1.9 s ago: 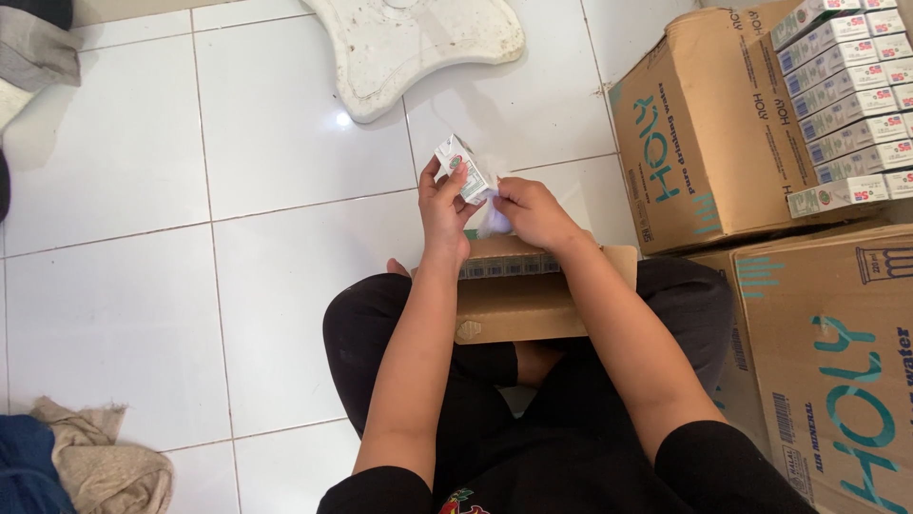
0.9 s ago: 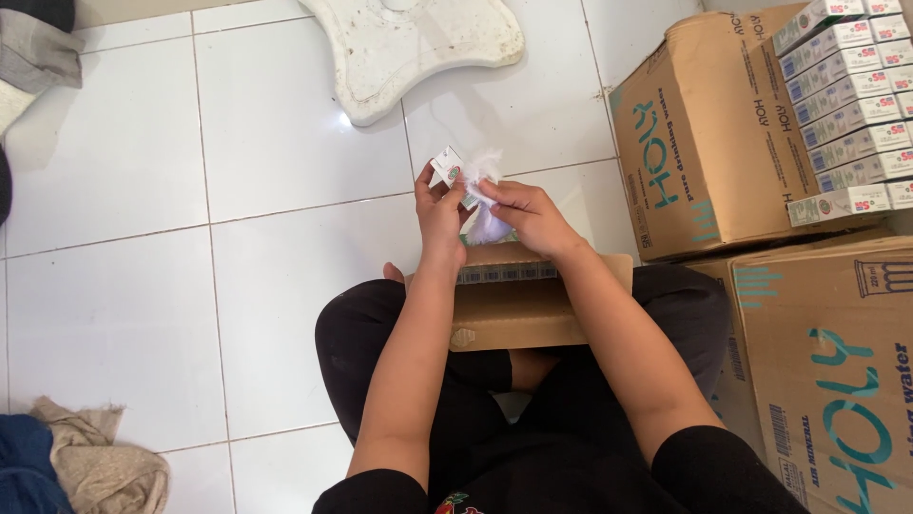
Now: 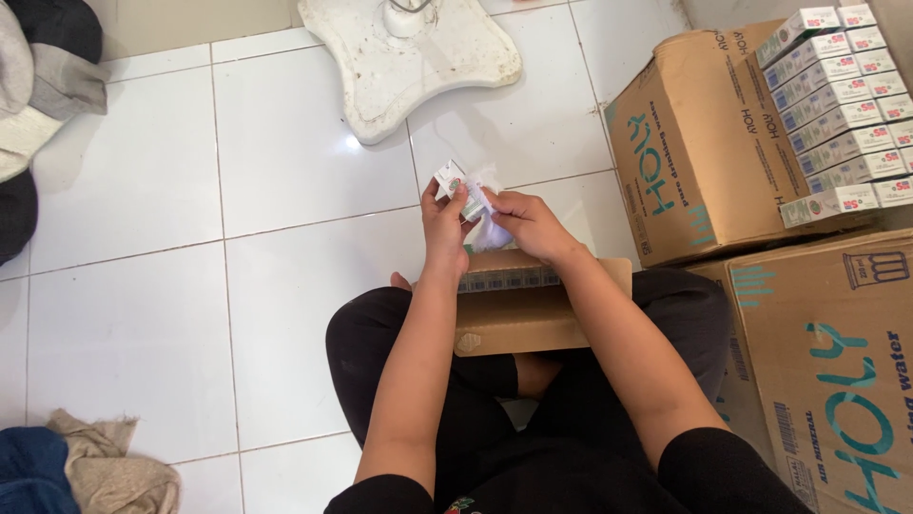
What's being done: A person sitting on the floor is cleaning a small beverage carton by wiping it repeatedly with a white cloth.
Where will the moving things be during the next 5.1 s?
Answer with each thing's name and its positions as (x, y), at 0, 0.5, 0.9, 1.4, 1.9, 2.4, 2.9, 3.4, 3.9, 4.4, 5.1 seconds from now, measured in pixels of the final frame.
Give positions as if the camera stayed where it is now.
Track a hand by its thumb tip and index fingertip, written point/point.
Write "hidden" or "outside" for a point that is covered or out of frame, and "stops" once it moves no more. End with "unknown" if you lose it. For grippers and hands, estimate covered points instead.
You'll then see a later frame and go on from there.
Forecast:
small white and green beverage carton: (461, 190) (463, 188) (464, 190) (459, 195) (463, 196) (474, 205) stops
white cloth: (489, 214) (491, 222) (492, 217) (485, 206) (488, 208) (493, 199) (493, 195) (494, 209) stops
left hand: (464, 182)/(438, 176) (466, 184)/(440, 172) (467, 182)/(442, 176) (428, 176)/(447, 178) (428, 179)/(445, 176) (452, 172)/(474, 173) (463, 175)/(483, 182) (464, 185)/(472, 189) (473, 183)/(472, 185) (479, 185)/(480, 185) (473, 179)/(477, 181)

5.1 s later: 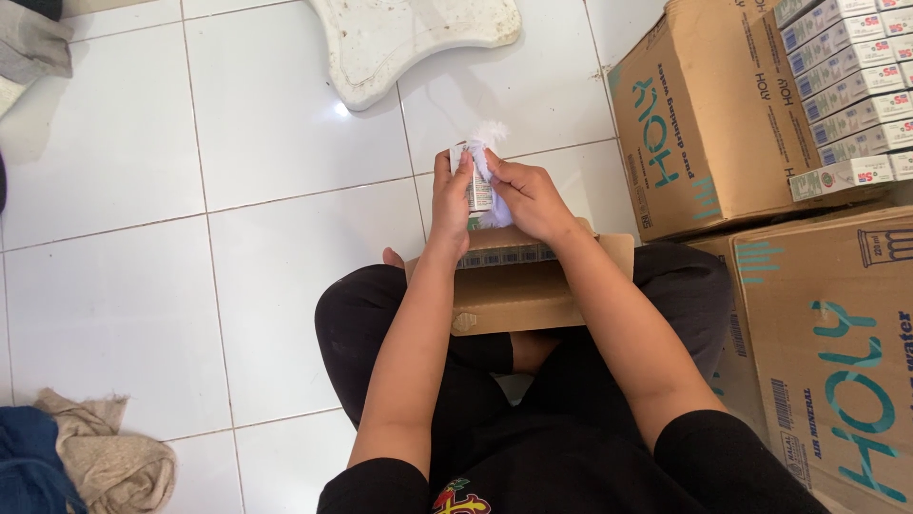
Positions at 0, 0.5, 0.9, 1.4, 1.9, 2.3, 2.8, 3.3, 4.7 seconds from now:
left hand: (468, 148)/(472, 151) (451, 149)/(459, 156) (459, 150)/(465, 157) (459, 150)/(466, 157) (446, 149)/(455, 158) (449, 150)/(452, 156) (445, 150)/(451, 161) (444, 150)/(449, 164) (452, 150)/(454, 161)

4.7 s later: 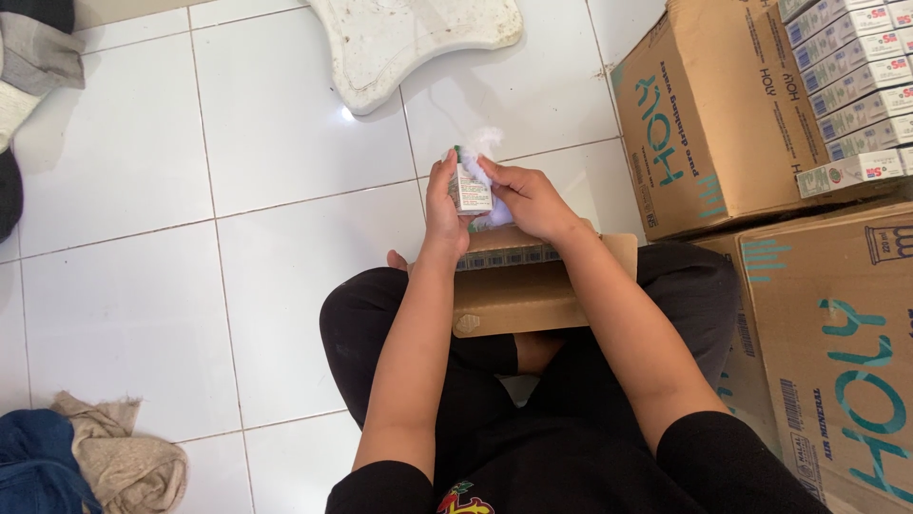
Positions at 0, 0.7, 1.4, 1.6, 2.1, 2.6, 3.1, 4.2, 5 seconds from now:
white cloth: (489, 173) (478, 178) (479, 179) (484, 174) (486, 178) (489, 177) (481, 178) (484, 196) (488, 180)

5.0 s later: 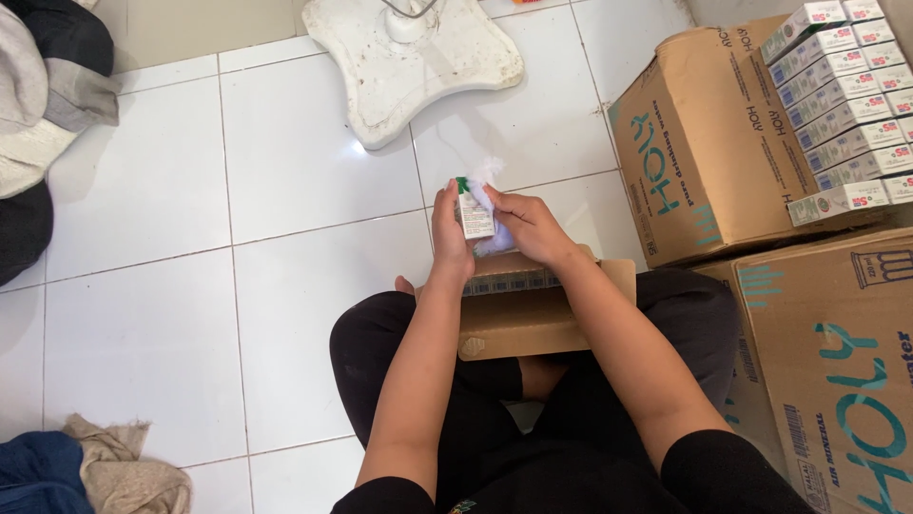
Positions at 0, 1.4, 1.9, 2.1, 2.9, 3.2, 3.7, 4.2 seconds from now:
small white and green beverage carton: (474, 208) (453, 202) (472, 208) (471, 210) (450, 205) (467, 208) (454, 207) (465, 207)
white cloth: (495, 208) (496, 216) (501, 196) (495, 206) (474, 215) (488, 197) (472, 216) (489, 204)
left hand: (455, 181)/(464, 192) (419, 182)/(441, 181) (448, 178)/(465, 182) (450, 180)/(459, 184) (427, 181)/(442, 182) (444, 179)/(456, 193) (426, 178)/(447, 182) (438, 176)/(457, 184)
right hand: (492, 215)/(474, 203) (504, 206)/(485, 187) (506, 200)/(492, 174) (494, 206)/(482, 182) (494, 225)/(468, 225) (493, 211)/(475, 207) (490, 229)/(465, 229) (491, 211)/(473, 196)

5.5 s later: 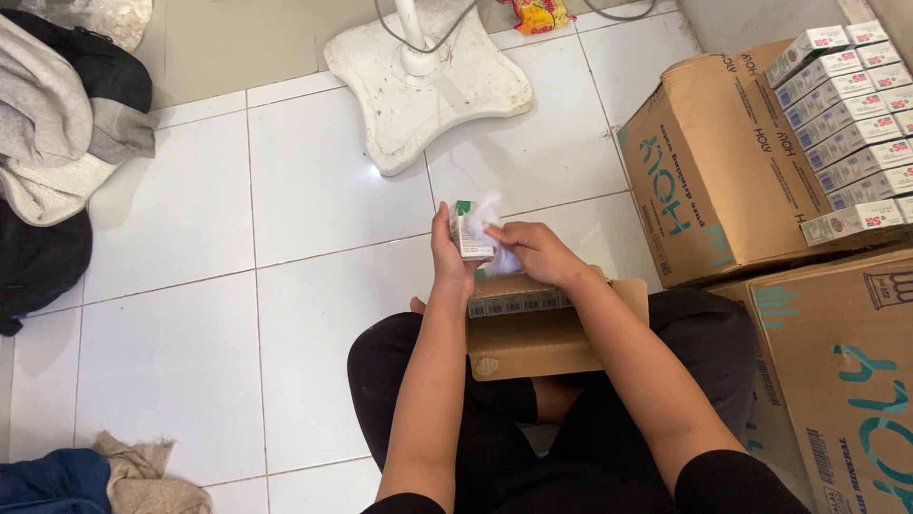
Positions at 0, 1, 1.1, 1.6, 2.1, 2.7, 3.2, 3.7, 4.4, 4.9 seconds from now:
right hand: (504, 246)/(484, 242) (507, 243)/(483, 240) (506, 245)/(483, 241) (506, 246)/(483, 245) (508, 242)/(485, 234) (501, 234)/(490, 212) (498, 235)/(490, 219) (501, 238)/(486, 220) (502, 242)/(484, 236) (505, 245)/(483, 237)

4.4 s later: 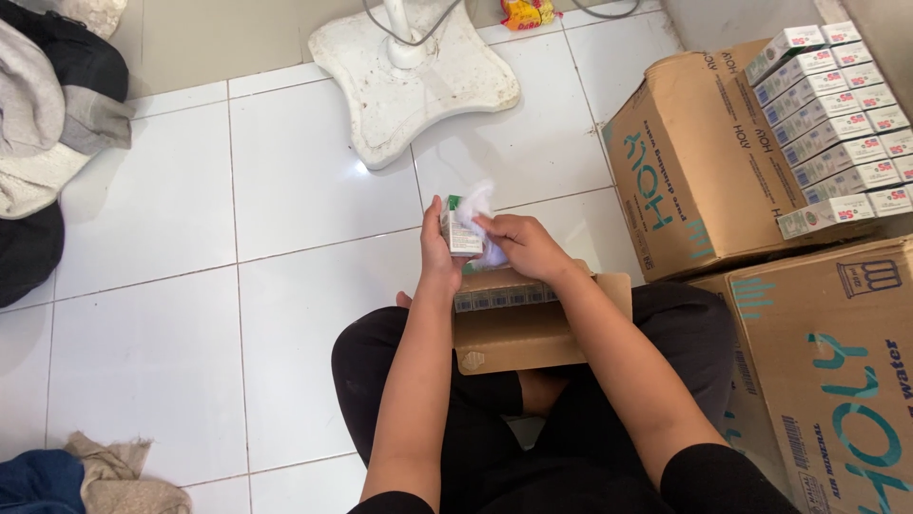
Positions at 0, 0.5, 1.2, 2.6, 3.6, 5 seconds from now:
white cloth: (481, 224) (479, 227) (481, 227) (473, 235) (485, 225) (533, 203)
left hand: (440, 198)/(459, 207) (440, 197)/(464, 207) (452, 206)/(449, 206) (443, 207)/(449, 211) (457, 208)/(450, 208) (480, 219)/(460, 196)
right hand: (490, 237)/(472, 231) (493, 240)/(472, 232) (493, 239)/(472, 232) (488, 248)/(465, 244) (489, 241)/(470, 229) (545, 188)/(543, 189)

